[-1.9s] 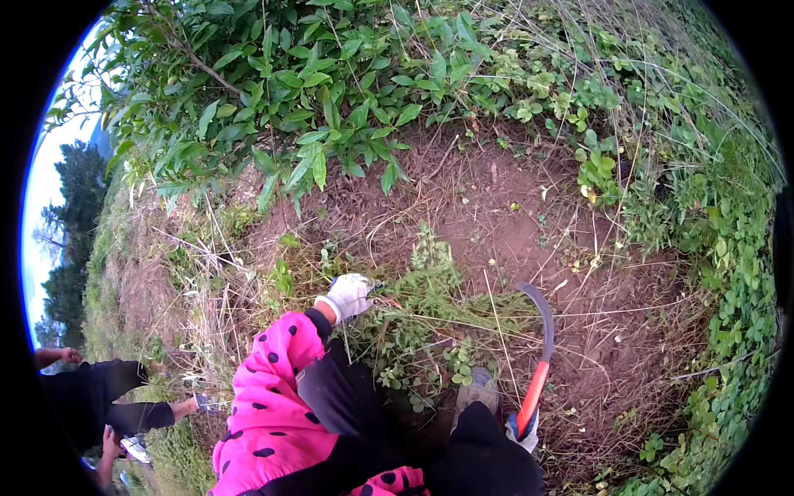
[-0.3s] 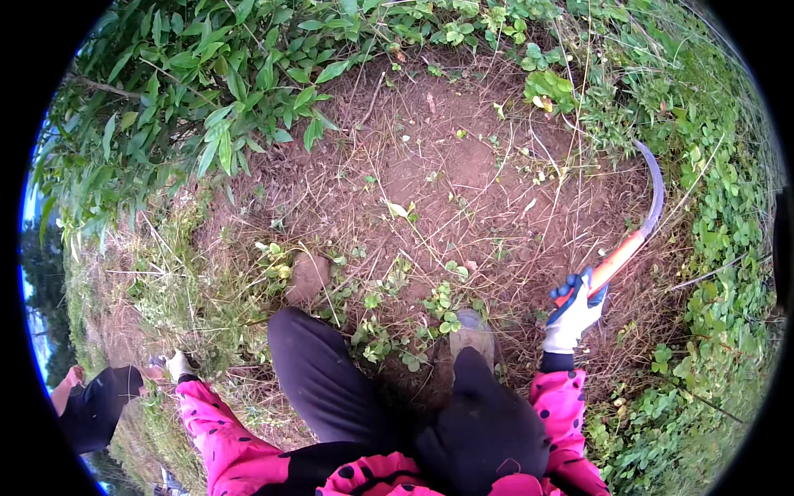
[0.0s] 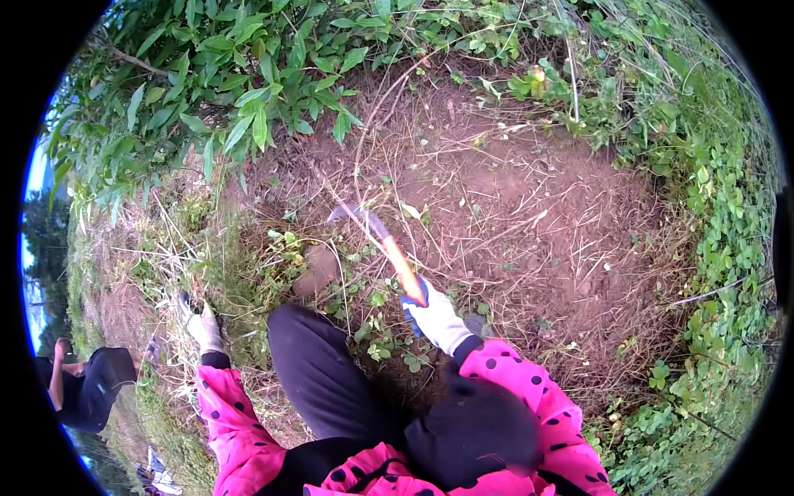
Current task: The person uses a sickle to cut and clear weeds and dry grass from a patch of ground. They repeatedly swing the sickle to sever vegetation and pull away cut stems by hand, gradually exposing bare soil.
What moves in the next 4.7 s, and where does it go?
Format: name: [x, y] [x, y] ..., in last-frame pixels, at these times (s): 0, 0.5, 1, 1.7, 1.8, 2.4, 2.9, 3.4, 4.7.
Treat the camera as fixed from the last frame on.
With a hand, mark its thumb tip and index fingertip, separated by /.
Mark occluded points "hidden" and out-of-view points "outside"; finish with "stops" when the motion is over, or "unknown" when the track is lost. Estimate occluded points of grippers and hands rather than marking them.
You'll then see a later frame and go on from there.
orange-handled sickle: [387, 242] [460, 147] [562, 242] [591, 325] stops
long dry stick: [707, 294] [707, 294] [707, 294] [719, 323] [704, 302] [621, 364] [676, 356] [503, 377] [608, 296]
left hand: [199, 304]/[181, 298] [276, 298]/[256, 265] [370, 286]/[393, 245] [425, 334]/[447, 306] [423, 329]/[442, 299] [421, 342]/[436, 315] [499, 348]/[517, 297] [458, 372]/[487, 364] [461, 295]/[477, 280]
right hand: [408, 295]/[413, 276] [438, 193]/[440, 193] [531, 313]/[535, 303] [703, 311]/[702, 294] [654, 318]/[656, 295] [627, 366]/[638, 360] [581, 349]/[571, 305] [558, 337]/[536, 335] [605, 289]/[591, 264]

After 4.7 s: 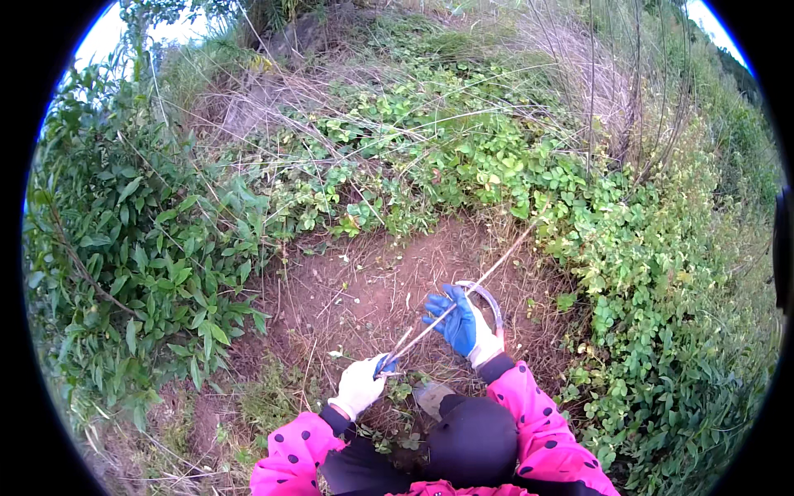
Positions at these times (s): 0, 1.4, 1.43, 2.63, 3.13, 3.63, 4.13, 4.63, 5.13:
orange-handled sickle: [499, 325] [499, 325] [499, 325] [497, 326] [549, 274] [537, 142] [514, 198] [518, 238] [508, 216]
bundle of long dry grass stems: hidden hidden hidden hidden [449, 128] [449, 128] [465, 161] [460, 188] [453, 195]
left hand: [385, 369]/[388, 355] outside outside/[238, 492] [326, 436]/[322, 418] [350, 375]/[350, 361] [414, 274]/[417, 256] [494, 188]/[500, 178] [483, 222]/[491, 214] [473, 227]/[482, 214]
right hand: [455, 298]/[441, 294] [507, 389]/[515, 387] [512, 386]/[519, 384] [497, 367]/[512, 353] [529, 315]/[536, 306] [528, 172]/[535, 174] [508, 239]/[519, 228] [512, 288]/[522, 272] [494, 257]/[500, 248]

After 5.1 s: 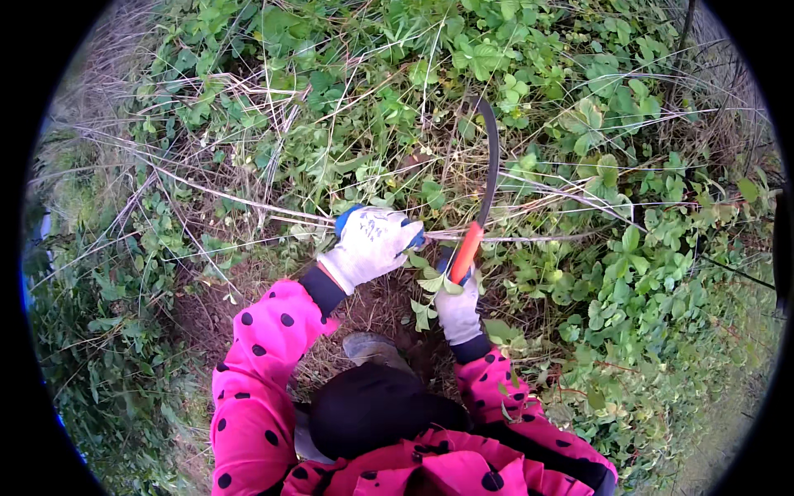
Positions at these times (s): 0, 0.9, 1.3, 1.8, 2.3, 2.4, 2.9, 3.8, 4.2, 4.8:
orange-handled sickle: [476, 224] [523, 20] [499, 62] [516, 189] [473, 81] [476, 65] [509, 200] [503, 174] [512, 214] [506, 239]
clump of leafy weeds and dry grass: [360, 130] [360, 130] [368, 42] [328, 82] [353, 45] [354, 56] [294, 205] [377, 134] [363, 189] [300, 212]
left hand: [401, 253]/[420, 225] [485, 201]/[529, 158] [421, 62]/[420, 43] [379, 97]/[382, 84] [402, 53]/[417, 24] [399, 66]/[402, 45] [338, 281]/[344, 260] [440, 154]/[441, 131] [425, 218]/[440, 188] [352, 263]/[372, 220]
right hand: [441, 277]/[455, 259] [515, 110]/[532, 84] [488, 136]/[508, 109] [488, 261]/[514, 232] [466, 160]/[489, 125] [470, 142]/[489, 111] [487, 275]/[508, 243] [490, 239]/[514, 207] [489, 274]/[514, 250] [480, 307]/[500, 280]

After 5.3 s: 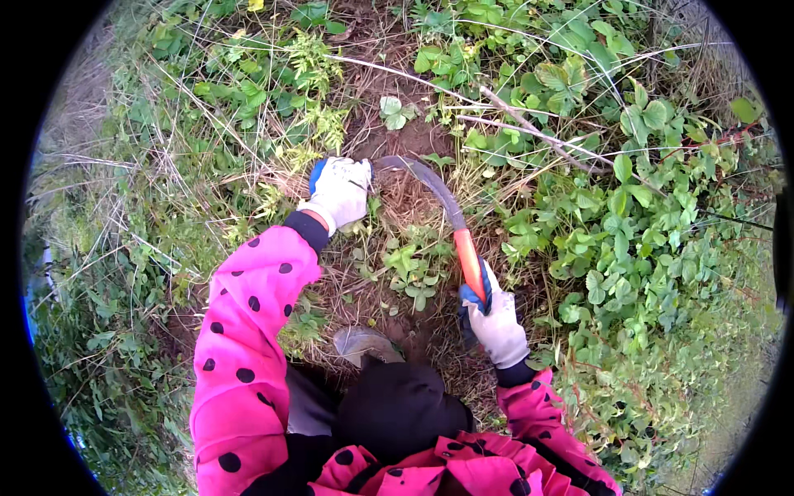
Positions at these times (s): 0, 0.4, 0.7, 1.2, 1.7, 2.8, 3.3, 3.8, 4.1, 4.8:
orange-handled sickle: [460, 229] [448, 242] [493, 312] [401, 97] [396, 115] [361, 48] [355, 158] [348, 145] [346, 118] [287, 101]
clump of leafy weeds and dry grass: [292, 186] [269, 197] [169, 213] [161, 185] [250, 127] [242, 100] [194, 190] [214, 116] [204, 135] [156, 171]
left hand: [357, 197]/[360, 165] [336, 216]/[343, 197] [200, 244]/[201, 225] [346, 161]/[363, 99] [332, 120]/[329, 113] [312, 72]/[298, 55] [256, 189]/[250, 162] [276, 133]/[271, 86] [268, 136]/[269, 124] [220, 165]/[201, 116]
right hand: [471, 299]/[486, 263] [449, 303]/[470, 269] [491, 358]/[507, 333] [400, 161]/[427, 125] [400, 187]/[424, 155] [372, 109]/[393, 76] [369, 230]/[385, 184] [360, 205]/[375, 161] [371, 191]/[387, 149] [311, 161]/[319, 128]

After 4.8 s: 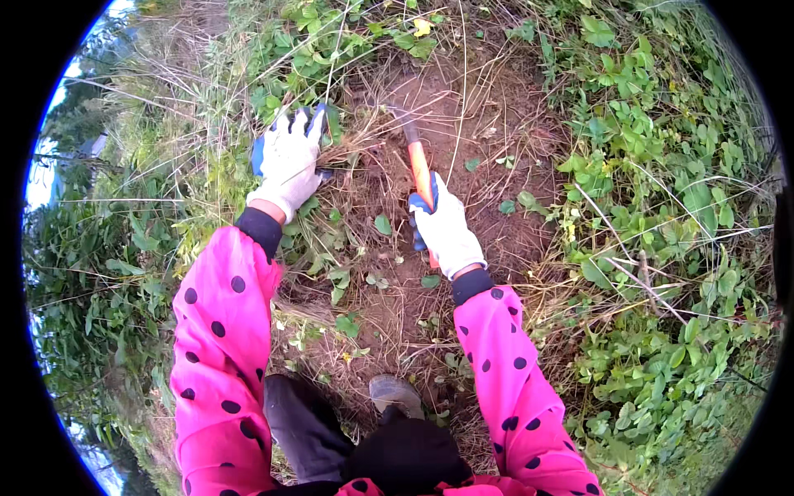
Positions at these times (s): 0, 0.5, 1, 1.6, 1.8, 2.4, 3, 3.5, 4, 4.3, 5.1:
orange-handled sickle: [414, 143] [409, 164] [436, 255] [442, 297] [509, 257] [445, 371] [395, 252] [411, 272] [458, 360] [363, 190] [371, 249]
clump of leafy weeds and dry grass: [254, 149] [274, 168] [253, 265] [238, 287] [238, 287] [260, 274] [241, 238] [263, 229] [252, 244] [243, 239] [230, 271]
left hand: [325, 175]/[323, 117] [339, 171]/[339, 149] [314, 301]/[295, 271] [438, 250]/[416, 203] [409, 238]/[379, 188] [335, 268]/[338, 253] [337, 236]/[340, 178] [336, 234]/[345, 199] [316, 241]/[315, 213] [322, 239]/[318, 211] [296, 288]/[283, 260]
right hand: [419, 213]/[435, 183] [422, 236]/[436, 206] [441, 325]/[457, 287] [436, 328]/[441, 309] [478, 313]/[482, 297] [447, 413]/[462, 383] [401, 312]/[422, 279] [411, 334]/[433, 301] [454, 408]/[472, 376] [386, 250]/[402, 217] [381, 305]/[396, 272]

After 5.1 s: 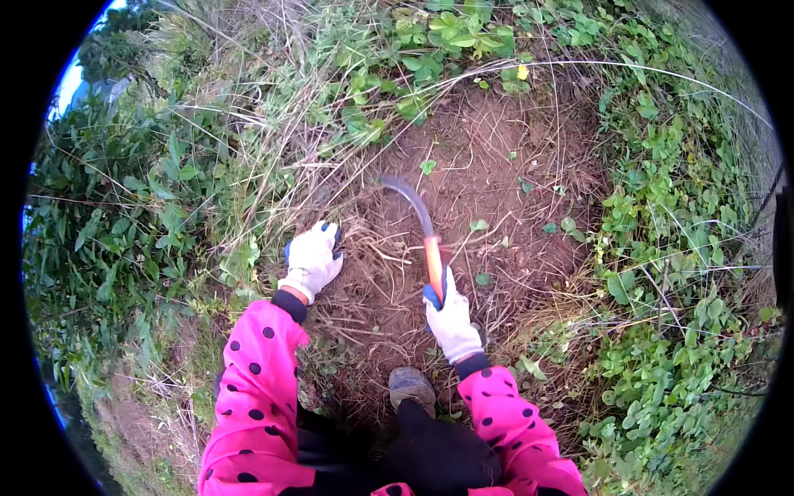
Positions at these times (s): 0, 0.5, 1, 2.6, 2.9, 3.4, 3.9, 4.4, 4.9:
orange-handled sickle: [431, 238] [465, 116] [391, 190] [397, 268] [403, 272] [412, 297] [384, 337] [335, 309] [366, 320]
clump of leafy weeds and dry grass: [279, 223] [276, 242] hidden hidden hidden hidden hidden hidden hidden
bunch of tall dry stalks and weeds: [310, 112] [310, 112] [310, 112] [310, 112] [302, 147] [304, 196] [197, 325] [212, 338] [266, 293]
left hand: [340, 260]/[334, 229] [353, 310]/[343, 257] [325, 126]/[305, 87] [224, 234]/[197, 236] [286, 166]/[282, 173] [351, 253]/[340, 241] [276, 295]/[283, 287] [305, 326]/[277, 300] [330, 303]/[306, 281]
right hand: [427, 293]/[449, 265] [448, 190]/[477, 164] [389, 247]/[414, 214] [403, 329]/[421, 292] [410, 334]/[424, 303] [436, 355]/[442, 318] [410, 392]/[410, 358] [357, 362]/[359, 332] [383, 372]/[380, 357]

